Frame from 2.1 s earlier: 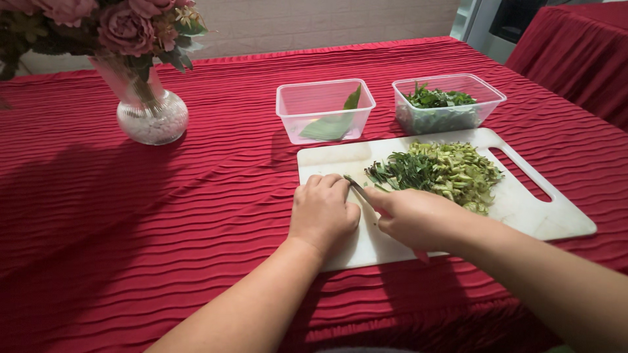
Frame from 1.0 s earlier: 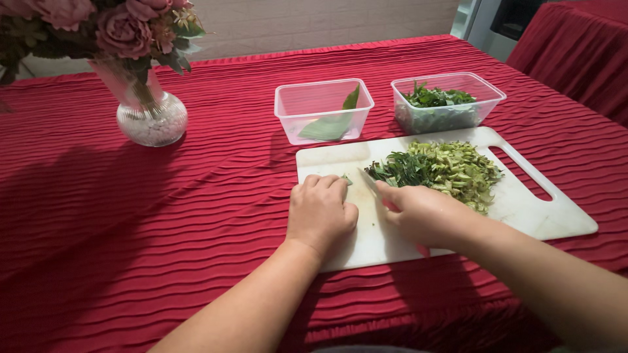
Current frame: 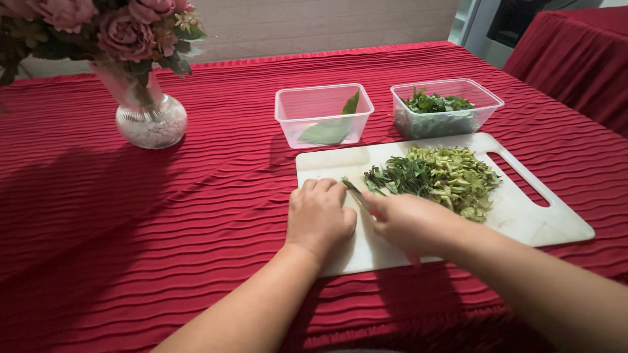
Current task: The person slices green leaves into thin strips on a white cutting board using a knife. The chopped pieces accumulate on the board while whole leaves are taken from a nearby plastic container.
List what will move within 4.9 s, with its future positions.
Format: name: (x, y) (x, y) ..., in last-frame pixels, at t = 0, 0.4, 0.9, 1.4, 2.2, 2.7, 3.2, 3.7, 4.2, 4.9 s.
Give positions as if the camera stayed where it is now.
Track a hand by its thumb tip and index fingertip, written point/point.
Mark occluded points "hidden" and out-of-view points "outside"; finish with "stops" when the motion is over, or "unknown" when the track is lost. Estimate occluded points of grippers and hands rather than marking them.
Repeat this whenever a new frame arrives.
small knife with pink handle: (360, 198) (362, 194) (350, 189) (360, 193) (351, 192) (356, 200) (349, 194) (400, 182) (400, 142) (386, 104)
left hand: (344, 207)/(341, 195) (344, 207)/(341, 197) (344, 207)/(342, 191) (342, 209)/(339, 200) (342, 208)/(343, 196) (337, 205)/(339, 196) (338, 210)/(337, 203) (366, 201)/(363, 194) (341, 138)/(343, 131) (328, 88)/(313, 105)
right hand: (373, 227)/(361, 202) (371, 223)/(358, 188) (368, 212)/(349, 186) (367, 218)/(352, 188) (362, 217)/(346, 183) (370, 229)/(351, 194) (358, 217)/(343, 187) (415, 204)/(401, 174) (418, 166)/(399, 140) (398, 131)/(387, 99)

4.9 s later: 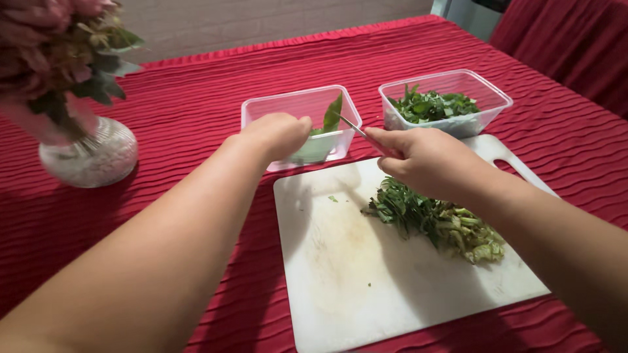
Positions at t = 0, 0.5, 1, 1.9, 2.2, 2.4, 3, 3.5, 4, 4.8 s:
small knife with pink handle: (365, 136) (358, 137) (350, 143) (374, 207) (372, 207) (353, 213) (353, 237) (369, 244) (336, 222) (374, 254)
large green leaf: (322, 135) (318, 131) (304, 120) (322, 199) (312, 227) (324, 229) (319, 221) (309, 222) (319, 231) (324, 233)
left hand: (307, 120)/(293, 136) (303, 122)/(289, 137) (292, 115)/(299, 106) (299, 183)/(304, 186) (281, 218)/(288, 202) (316, 239)/(321, 236) (321, 229)/(320, 224) (315, 229)/(312, 224) (318, 235)/(313, 230) (317, 237)/(311, 233)
right hand: (380, 164)/(366, 131) (369, 165)/(357, 133) (369, 177)/(356, 140) (379, 229)/(372, 218) (386, 225)/(379, 207) (369, 234)/(356, 208) (398, 274)/(362, 242) (401, 274)/(378, 242) (357, 247)/(335, 215) (409, 278)/(367, 251)

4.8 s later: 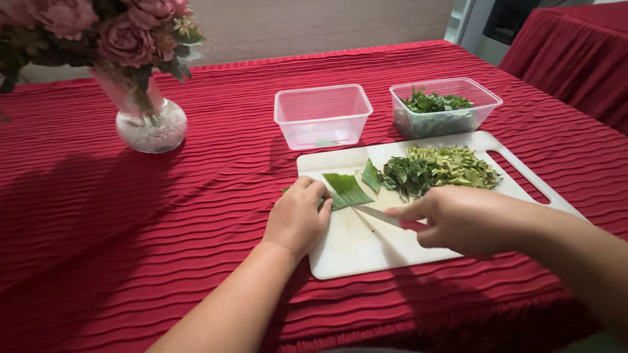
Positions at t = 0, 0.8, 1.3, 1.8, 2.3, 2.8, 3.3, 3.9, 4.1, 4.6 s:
small knife with pink handle: (387, 218) (360, 183) (371, 198) (363, 203) (364, 208) (371, 203) (362, 206) (366, 209) (374, 213) (371, 199)
large green leaf: (339, 193) (334, 197) (352, 199) stops
left hand: (331, 202)/(326, 198) (342, 217)/(340, 208) (354, 213)/(350, 204) (355, 208)/(349, 198) (353, 209)/(348, 198) (353, 208)/(349, 197) (353, 209)/(349, 197) (352, 209)/(347, 196) (353, 209)/(345, 201) (351, 212)/(351, 202)
right hand: (420, 240)/(380, 216) (379, 205)/(353, 176) (382, 225)/(363, 186) (382, 233)/(361, 199) (399, 249)/(369, 211) (386, 237)/(368, 198) (389, 241)/(364, 205) (410, 248)/(377, 215) (405, 257)/(378, 212) (393, 236)/(373, 194)

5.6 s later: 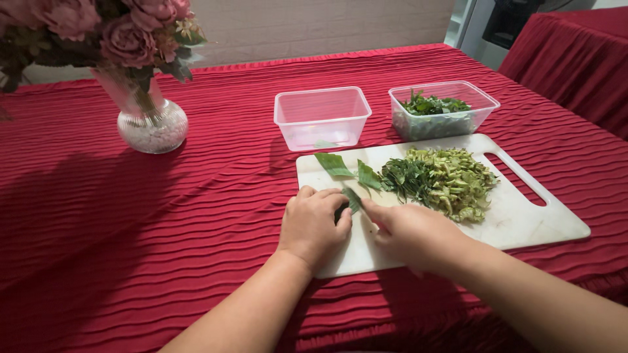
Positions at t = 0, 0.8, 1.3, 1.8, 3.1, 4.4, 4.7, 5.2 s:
small knife with pink handle: (360, 204) (355, 198) (358, 200) (394, 207) (387, 198) (389, 195) (378, 205) (369, 197)
large green leaf: (348, 200) (349, 199) (351, 204) (336, 209) (369, 199) (366, 196) stops
left hand: (349, 212)/(346, 202) (348, 211)/(351, 200) (347, 215)/(351, 207) (346, 170)/(352, 152) (365, 196)/(367, 194) (360, 203)/(365, 196) stops
right hand: (377, 237)/(359, 201) (379, 227)/(355, 193) (375, 231)/(355, 194) (418, 238)/(390, 201) (403, 227)/(386, 192) (408, 229)/(391, 194) (398, 241)/(377, 200) (391, 229)/(376, 201)

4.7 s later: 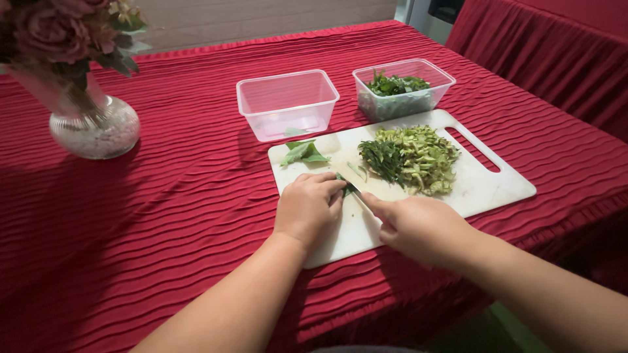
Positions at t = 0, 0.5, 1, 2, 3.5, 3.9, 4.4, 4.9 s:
small knife with pink handle: (359, 195) (349, 187) (367, 177) (359, 191) (363, 189) (365, 191) (348, 180) (372, 188)
right hand: (383, 228)/(358, 189) (375, 217)/(356, 191) (378, 201)/(366, 170) (388, 227)/(362, 188) (387, 218)/(356, 183) (390, 228)/(366, 188) (375, 210)/(354, 183) (394, 221)/(377, 184)

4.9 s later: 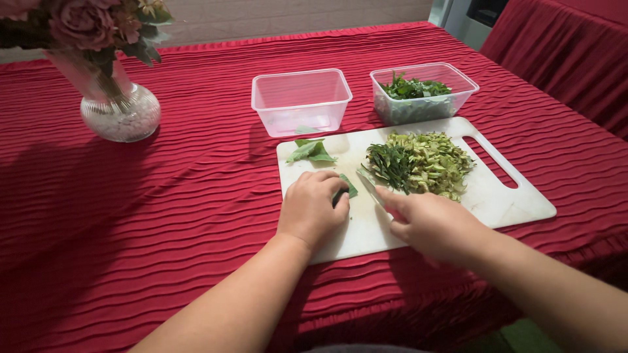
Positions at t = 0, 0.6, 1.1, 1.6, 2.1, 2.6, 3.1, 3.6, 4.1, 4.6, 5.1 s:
small knife with pink handle: (373, 190) (355, 187) (364, 199) (363, 183) (357, 190) (359, 195) (358, 188) (346, 180) (371, 191) (357, 193) (354, 190)
right hand: (391, 226)/(379, 186) (383, 219)/(360, 189) (399, 236)/(366, 199) (382, 223)/(363, 182) (380, 229)/(361, 188) (385, 232)/(362, 192) (381, 221)/(359, 180) (364, 208)/(346, 183) (396, 231)/(382, 193) (384, 229)/(362, 190) (384, 224)/(358, 188)

